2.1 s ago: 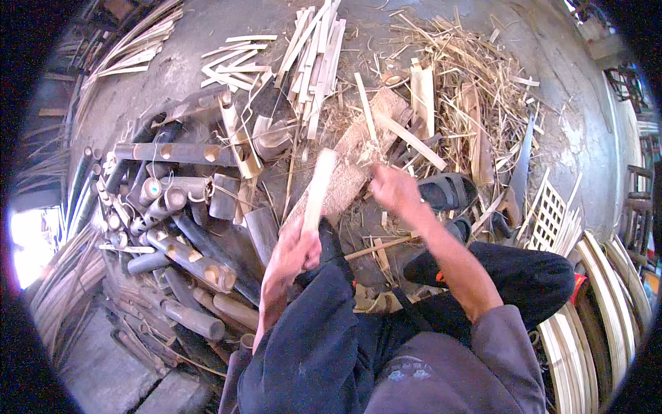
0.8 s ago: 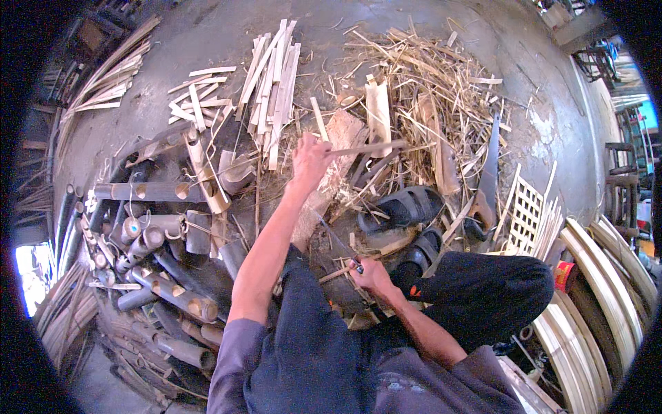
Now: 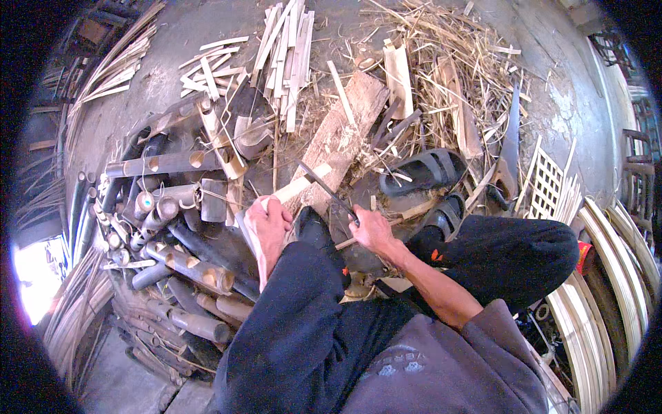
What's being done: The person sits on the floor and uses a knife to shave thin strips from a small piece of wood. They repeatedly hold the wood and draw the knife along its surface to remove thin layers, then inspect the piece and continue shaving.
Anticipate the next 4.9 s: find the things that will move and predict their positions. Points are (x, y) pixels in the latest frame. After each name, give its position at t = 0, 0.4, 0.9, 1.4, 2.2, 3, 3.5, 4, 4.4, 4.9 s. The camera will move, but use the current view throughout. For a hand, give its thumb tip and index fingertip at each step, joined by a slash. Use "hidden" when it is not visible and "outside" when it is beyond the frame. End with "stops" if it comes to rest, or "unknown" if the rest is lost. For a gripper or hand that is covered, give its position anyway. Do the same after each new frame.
long steel knife with dark handle: (327, 190) (343, 190) (315, 183) (308, 171) (365, 177) (360, 225) (345, 182) (365, 128) (312, 123) (313, 135)
short pale bamboo slat: (293, 189) (290, 182) (299, 171) (309, 164) hidden (208, 65) stops
wide half-round bamboo section: (398, 80) (398, 80) (398, 80) (398, 80) (398, 80) (395, 74) (365, 14) (300, 139) (319, 145) (322, 150)
left hand: (277, 198)/(282, 203) (279, 182)/(281, 185) (302, 183)/(302, 179) (296, 193)/(299, 202) (195, 108)/(189, 111) (413, 107)/(400, 103) (376, 36)/(374, 28) (309, 144)/(302, 136) (326, 158)/(320, 149) (328, 163)/(324, 152)
right hand: (350, 223)/(353, 215) (360, 218)/(365, 214) (358, 205)/(355, 192) (361, 193)/(364, 180) (383, 213)/(384, 211) (356, 230)/(366, 234) (357, 216)/(358, 213) (384, 185)/(385, 163) (344, 182)/(339, 166) (342, 187)/(339, 172)

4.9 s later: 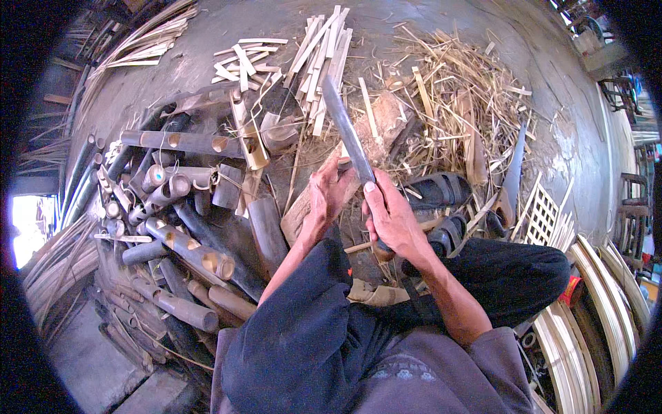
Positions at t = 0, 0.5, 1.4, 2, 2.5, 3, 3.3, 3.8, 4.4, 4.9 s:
long steel knife with dark handle: (350, 137) (345, 137) (355, 153) (337, 155) (374, 170) (382, 163) (372, 157) (311, 187) (365, 137) (352, 137)
wide half-round bamboo section: (345, 157) (348, 156) (380, 150) (399, 163) stops
bamboo slat with dark outer skin: hidden hidden hidden (318, 175) (336, 184) (316, 163) (322, 161) (316, 169) (337, 182) (330, 182)
left hand: (351, 168)/(349, 158) (354, 172)/(348, 161) (350, 183)/(347, 164) (307, 174)/(318, 177) (324, 181)/(300, 175) (322, 150)/(298, 134) (319, 170)/(327, 170) (304, 197)/(315, 188) (324, 222)/(324, 224) (306, 191)/(318, 179)
right hand: (369, 186)/(365, 175) (363, 196)/(370, 185) (369, 196)/(377, 191) (376, 189)/(379, 173) (391, 206)/(398, 192) (398, 202)/(404, 193) (389, 197)/(398, 180) (360, 193)/(362, 179) (394, 161)/(404, 160) (368, 173)/(379, 170)

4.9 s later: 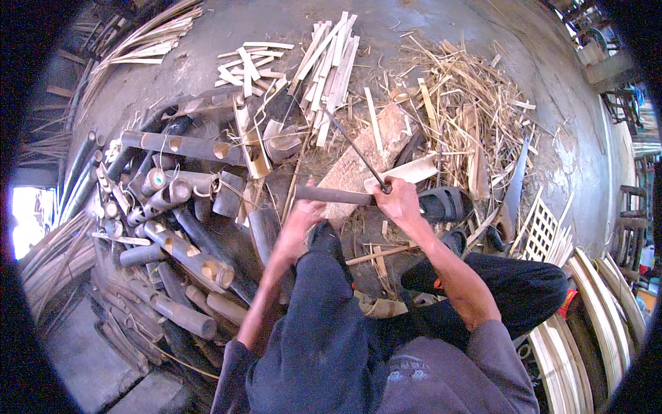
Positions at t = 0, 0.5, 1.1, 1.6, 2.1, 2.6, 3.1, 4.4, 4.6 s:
long steel knife with dark handle: (357, 150) (319, 189) (335, 184) (347, 181) (311, 194) (313, 203) (325, 161) (315, 204) (330, 190)
bamboo slat with dark outer skin: (334, 196) (326, 196) (329, 199) (307, 203) (326, 185) (330, 184) (342, 218) (338, 184) (288, 209)
left hand: (310, 205)/(321, 191) (325, 198)/(333, 194) (325, 239)/(329, 230) (310, 208)/(312, 211) (325, 224)/(327, 224) (333, 212)/(332, 215) (327, 227)/(341, 233) (330, 224)/(337, 225) (294, 251)/(299, 241)
right hand: (373, 187)/(383, 184) (369, 204)/(377, 195) (403, 172)/(412, 173) (378, 214)/(387, 206) (360, 203)/(363, 189) (366, 208)/(370, 197) (370, 178)/(374, 165) (365, 205)/(373, 191) (417, 168)/(426, 177)

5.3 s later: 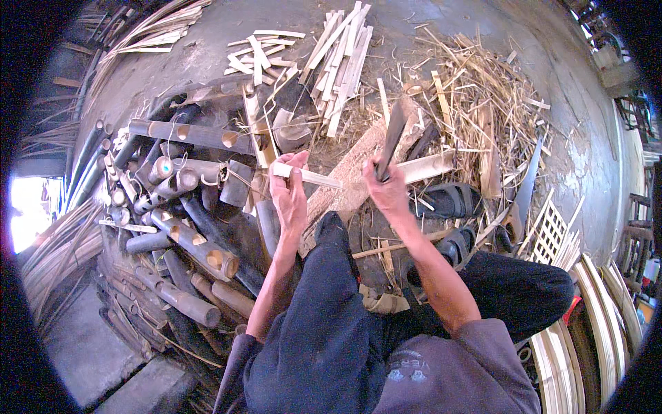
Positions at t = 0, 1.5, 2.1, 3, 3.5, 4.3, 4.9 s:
long steel knife with dark handle: (391, 140) (371, 151) (368, 150) (366, 146) (345, 184) (347, 206) (378, 161)
bamboo slat with dark outer skin: (306, 176) (370, 182) (371, 182) (374, 182) (340, 194) (329, 198) (343, 174)
left hand: (296, 167)/(291, 155) (375, 190)/(376, 174) (376, 192)/(376, 176) (378, 196)/(376, 178) (320, 195)/(325, 211) (293, 200)/(305, 213) (353, 178)/(349, 165)
right hand: (365, 164)/(366, 167) (396, 194)/(383, 224) (386, 202)/(375, 189) (385, 209)/(386, 182) (362, 220)/(366, 225) (369, 238)/(374, 247) (395, 211)/(388, 191)

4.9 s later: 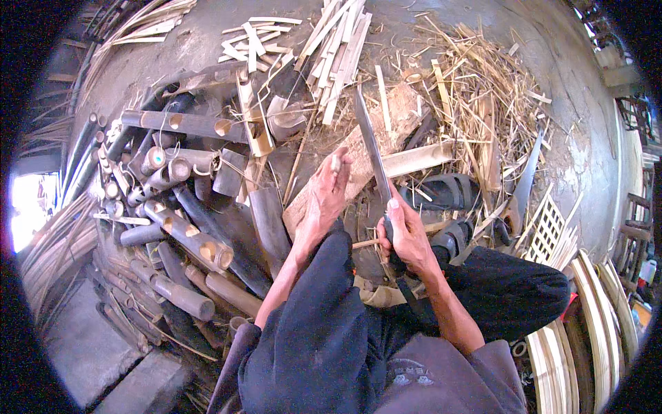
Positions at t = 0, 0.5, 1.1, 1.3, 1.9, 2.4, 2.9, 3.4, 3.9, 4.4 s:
long steel knife with dark handle: (373, 150) (362, 142) (364, 145) (363, 142) (365, 137) (376, 133) (372, 141) (342, 152) (355, 165) (352, 180)
bamboo slat with dark outer skin: (336, 164) (363, 176) (366, 176) (366, 176) (373, 177) (380, 172) (365, 169) (354, 179) (356, 151) (364, 156)
left hand: (347, 168)/(343, 154) (368, 186)/(367, 169) (371, 188)/(370, 171) (370, 188)/(369, 171) (374, 185)/(375, 170) (380, 183)/(380, 170) (350, 211)/(328, 176) (342, 190)/(331, 166) (370, 153)/(363, 140) (377, 153)/(368, 145)
right hand: (391, 203)/(384, 181) (386, 191)/(375, 222) (387, 194)/(375, 220) (384, 196)/(369, 199) (384, 205)/(382, 180) (392, 204)/(388, 179) (384, 203)/(382, 177) (365, 203)/(371, 184) (368, 189)/(366, 183) (368, 202)/(373, 202)

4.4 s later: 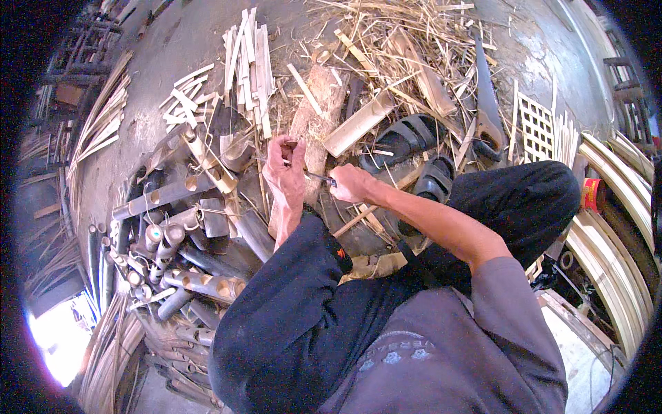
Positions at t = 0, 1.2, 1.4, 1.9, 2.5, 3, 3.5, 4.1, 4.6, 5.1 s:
long steel knife with dark handle: (308, 174) (322, 175) (322, 172) (330, 174) (347, 177) hidden hidden (358, 160) (337, 188) (341, 177)
bamboo slat with dark outer skin: (291, 150) (287, 174) (289, 176) (289, 174) (281, 150) (292, 183) (280, 175) (203, 129) (170, 110) (170, 110)
thin pale bamboo strip: hidden (253, 191) (254, 191) (253, 193) (259, 193) (259, 193) (259, 193) (259, 193) (267, 203) (254, 181)
left hand: (300, 142)/(290, 139) (264, 180)/(272, 181) (260, 179)/(267, 182) (266, 175)/(272, 178) (305, 156)/(297, 147) (297, 207)/(296, 183) (289, 223)/(293, 205) (204, 147)/(199, 151) (255, 190)/(256, 201) (247, 189)/(250, 178)
right hand: (332, 186)/(338, 184) (336, 191)/(343, 199) (341, 193)/(348, 201) (345, 194)/(352, 205) (356, 193)/(360, 190) (345, 128)/(354, 125) (370, 92)/(382, 92) (376, 184)/(377, 178) (362, 206)/(368, 201) (360, 207)/(359, 185)

